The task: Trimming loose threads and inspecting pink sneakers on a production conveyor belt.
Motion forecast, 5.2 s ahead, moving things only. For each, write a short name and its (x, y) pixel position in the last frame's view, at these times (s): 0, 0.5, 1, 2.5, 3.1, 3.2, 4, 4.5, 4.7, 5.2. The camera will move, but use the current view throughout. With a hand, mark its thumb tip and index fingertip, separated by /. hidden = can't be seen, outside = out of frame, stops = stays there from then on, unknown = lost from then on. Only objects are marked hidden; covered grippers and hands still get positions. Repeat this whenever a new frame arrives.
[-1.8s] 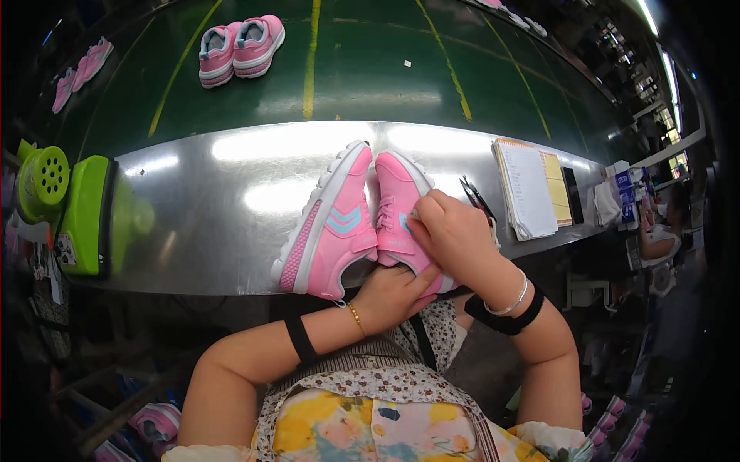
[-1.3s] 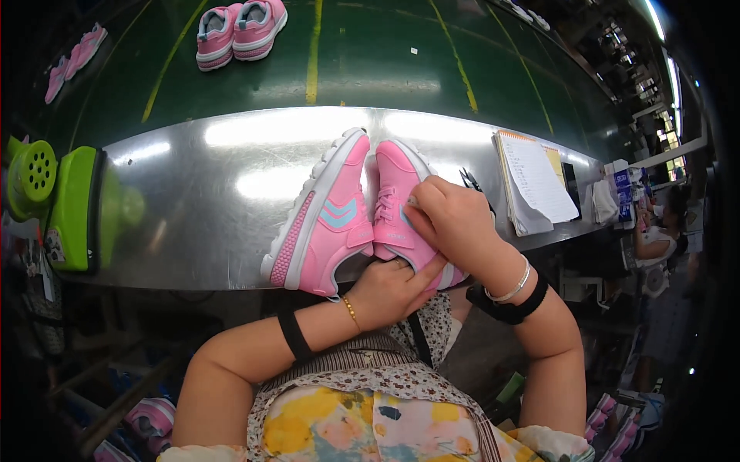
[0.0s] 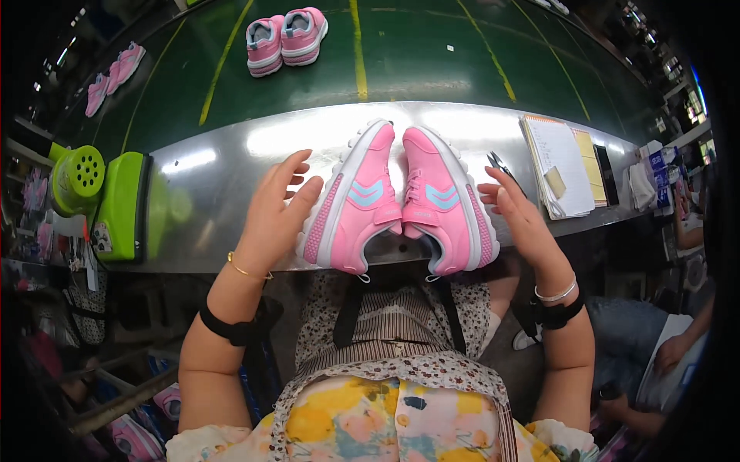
pink sneaker (left foot): (353, 202) (355, 172) (383, 167) (309, 178) stops
pink sneaker (right foot): (445, 204) (467, 181) (453, 176) (400, 133) (142, 164) (135, 164) (158, 179) (186, 190) (209, 202) (203, 178)
left hand: (326, 188)/(315, 157) (324, 160)/(364, 160) (345, 158)/(390, 151) (386, 221)/(381, 155) (178, 217)/(145, 189) (177, 220)/(140, 196) (164, 220)/(147, 195) (192, 231)/(178, 201) (222, 255)/(198, 217) (223, 267)/(197, 222)
right hand: (502, 193)/(502, 166) (490, 180)/(457, 171) (480, 177)/(441, 162) (489, 136)/(436, 112) (429, 182)/(443, 150) (426, 185)/(440, 151) (426, 189)/(438, 156) stops

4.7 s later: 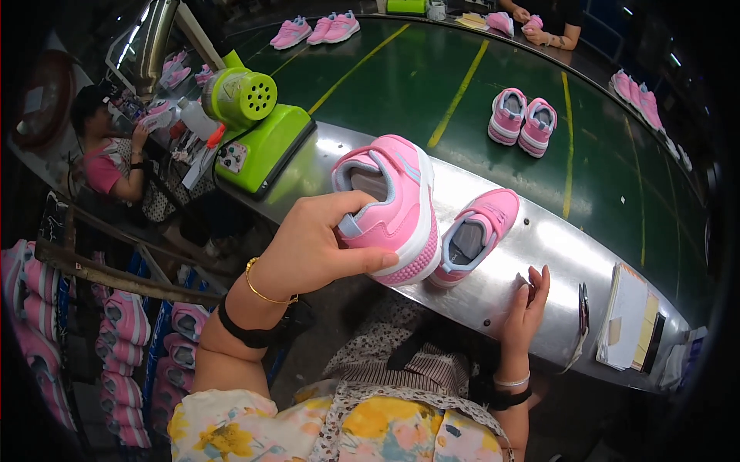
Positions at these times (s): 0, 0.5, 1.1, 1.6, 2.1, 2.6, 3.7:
pink sneaker (left foot): (476, 236) (476, 236) (476, 236) (476, 236) (493, 237) (485, 234) (392, 180)
pink sneaker (right foot): (390, 208) (395, 188) (435, 190) (566, 261) (568, 275) (561, 274) (419, 214)
left hand: (394, 256)/(381, 215) (383, 264)/(385, 220) (419, 262)/(421, 211) (513, 316)/(542, 265) (453, 290)/(463, 259) (441, 282)/(461, 251) (378, 277)/(378, 240)
right hand: (524, 288)/(544, 266) (525, 287)/(546, 266) (525, 288)/(543, 264) (580, 294)/(560, 259) (581, 305)/(563, 274) (573, 305)/(555, 276) (426, 282)/(443, 239)

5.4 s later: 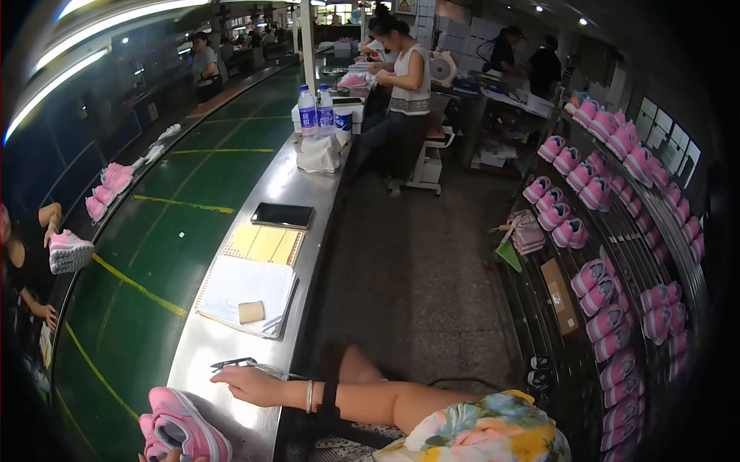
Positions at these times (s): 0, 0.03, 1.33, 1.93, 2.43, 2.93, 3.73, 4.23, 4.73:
pink sneaker (left foot): (154, 437) (163, 447) outside outside outside outside outside stops
pink sneaker (right foot): (188, 427) (197, 436) (226, 424) (228, 417) (215, 425) (212, 426) (233, 450) outside outside
small tan rubber eraser block: (251, 312) (251, 312) (251, 312) (251, 312) (251, 312) (251, 312) (251, 312) (250, 305) (253, 448)
left hand: (207, 461)/(180, 455) outside/(189, 461) outside outside outside outside outside outside/(236, 442) outside/(251, 445)
right hand: (231, 390)/(214, 383) (231, 391)/(213, 382) (247, 430)/(232, 426) (259, 428)/(245, 420) (264, 452)/(226, 423) (268, 450)/(227, 431) (282, 460)/(248, 455) (252, 310)/(249, 291) (254, 456)/(242, 451)

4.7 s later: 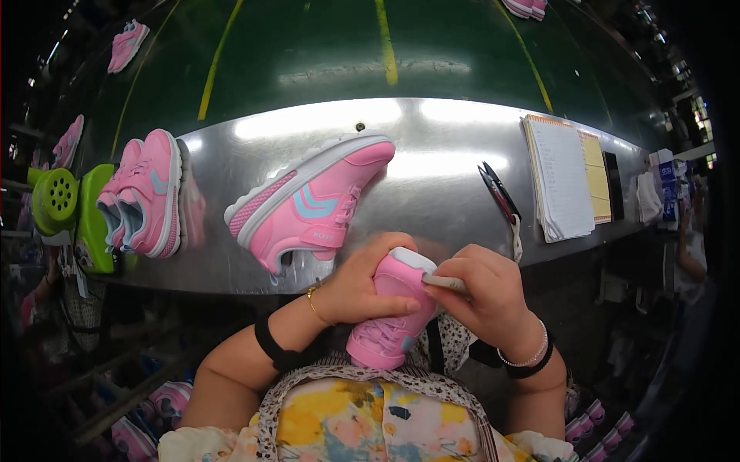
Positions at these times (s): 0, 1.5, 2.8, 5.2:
pink sneaker (left foot): (310, 202) (310, 202) (305, 192) (290, 184)
pink sneaker (right foot): (393, 312) (399, 317) (446, 208) (483, 214)
small tan rubber eraser block: (442, 281) (567, 219) stops
left hand: (414, 309)/(412, 249) (414, 300)/(411, 229) (274, 172)/(318, 170) (292, 221)/(282, 182)
right hand: (430, 285)/(438, 273) (510, 281)/(505, 222) (478, 201)/(441, 188) (496, 244)/(484, 212)

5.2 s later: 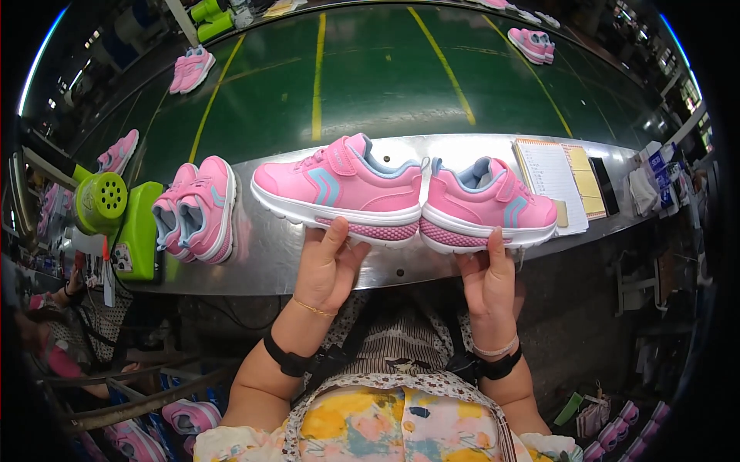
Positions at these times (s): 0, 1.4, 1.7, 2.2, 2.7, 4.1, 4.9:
pink sneaker (left foot): (341, 192) (384, 204) (392, 205) (403, 203) (394, 200) stops
pink sneaker (right foot): (486, 208) (447, 212) (442, 212) (451, 209) stops
dark red pen: hidden hidden hidden hidden hidden (589, 170) (559, 158)
left hand: (343, 218)/(332, 195) (359, 222)/(353, 187) (384, 211)/(405, 175) (396, 209)/(413, 179) (351, 238)/(339, 203) (346, 248)/(342, 233) (347, 248)/(342, 233)
right hand: (500, 230)/(488, 212) (474, 232)/(484, 204) (459, 223)/(442, 178) (464, 214)/(446, 177) (505, 212)/(508, 188) (587, 170)/(585, 161) (526, 159)/(531, 166)

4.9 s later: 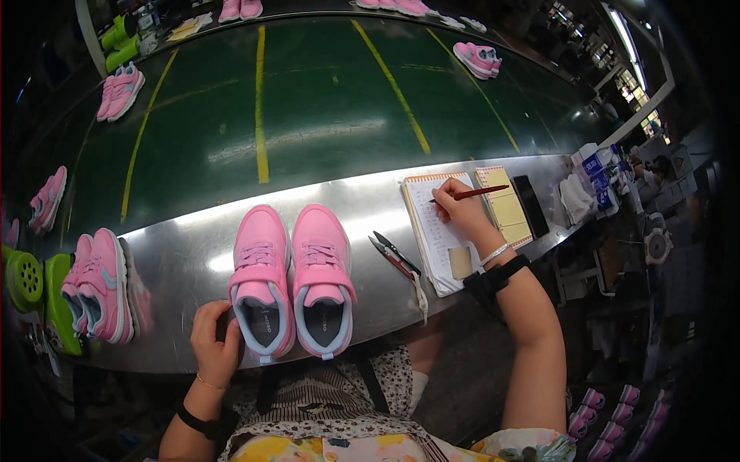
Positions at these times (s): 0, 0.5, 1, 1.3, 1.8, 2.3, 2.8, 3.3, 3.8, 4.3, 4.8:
pink sneaker (left foot): (262, 281) (262, 281) (262, 281) (258, 286) (259, 314) (264, 324) (263, 328) (265, 332) (252, 313) (254, 319) (361, 303)
pink sneaker (right foot): (323, 280) (323, 280) (323, 280) (319, 283) (342, 313) (346, 326) (344, 331) (347, 331) (313, 302) (312, 298) (443, 274)
dark red pen: (472, 193) (470, 191) (485, 199) (482, 231) (482, 231) (482, 231) (482, 231) (482, 231) (482, 231) (482, 231) hidden
left hand: (234, 321)/(227, 307) (236, 321)/(229, 307) (243, 305)/(235, 287) (268, 304)/(252, 266) (280, 360)/(237, 310) (283, 367)/(243, 319) (281, 366)/(237, 326) (282, 373)/(245, 327) (260, 336)/(242, 291) (264, 352)/(245, 310) (285, 388)/(292, 369)
right hand: (433, 192)/(439, 199) (433, 193)/(440, 201) (489, 208)/(481, 187) (351, 292)/(361, 248) (338, 356)/(372, 312) (335, 362)/(375, 330) (333, 363)/(373, 329) (335, 363)/(375, 337) (350, 319)/(361, 277) (308, 362)/(306, 340) (412, 331)/(433, 292)

